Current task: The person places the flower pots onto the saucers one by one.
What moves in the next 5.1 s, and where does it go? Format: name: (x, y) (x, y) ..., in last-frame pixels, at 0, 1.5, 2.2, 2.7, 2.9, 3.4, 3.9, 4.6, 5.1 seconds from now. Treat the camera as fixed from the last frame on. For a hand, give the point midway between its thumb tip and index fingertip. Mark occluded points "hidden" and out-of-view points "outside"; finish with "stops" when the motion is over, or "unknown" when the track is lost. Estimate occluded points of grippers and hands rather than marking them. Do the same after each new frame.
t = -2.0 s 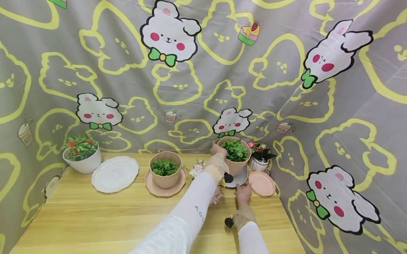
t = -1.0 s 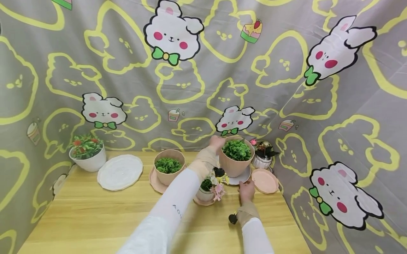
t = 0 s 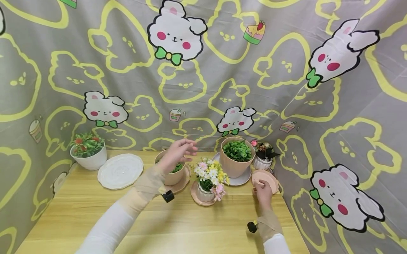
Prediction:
small pink saucer: (265, 181) (264, 185) (259, 193) (254, 198) (252, 201) (249, 200) stops
left hand: (194, 143) (204, 213) (220, 221) (230, 214) (231, 211) (234, 208) (236, 207) (234, 205) (233, 202)
right hand: (259, 183) (276, 199) (274, 204) (270, 206) (267, 206) (265, 203) (270, 194) (271, 170) (269, 167)

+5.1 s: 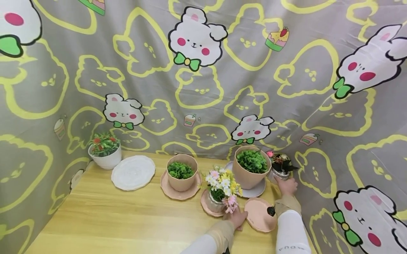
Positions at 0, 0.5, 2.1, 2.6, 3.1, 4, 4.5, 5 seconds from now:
white ribbed pot with roses and dark leaves: (280, 168) (281, 169) (281, 170) (283, 173) (287, 176) (275, 196) (265, 205) (264, 207)
right hand: (286, 180) (285, 177) (286, 177) (289, 181) (293, 184) (281, 203) (271, 213) (270, 214)

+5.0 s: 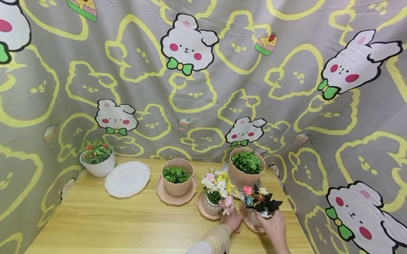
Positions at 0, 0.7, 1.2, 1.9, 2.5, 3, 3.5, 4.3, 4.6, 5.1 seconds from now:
left hand: (241, 218) (249, 230) (230, 226) (163, 192) (106, 177) (86, 174) (80, 168) (79, 169) (78, 170) (82, 169)
right hand: (266, 214) (266, 213) (270, 212) (272, 201) (209, 196) (156, 195) (141, 191) stops

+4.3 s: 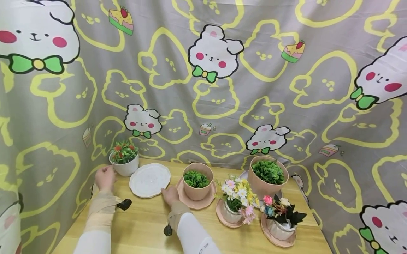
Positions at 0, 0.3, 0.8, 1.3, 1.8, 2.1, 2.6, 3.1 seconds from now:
white pot with red flowers: (125, 159) (125, 159) (125, 159) (125, 159) (125, 159) (125, 160) (127, 157) (141, 165)
left hand: (109, 168) (108, 169) (111, 168) (117, 170) (114, 170) (112, 170) (114, 166) (123, 167)

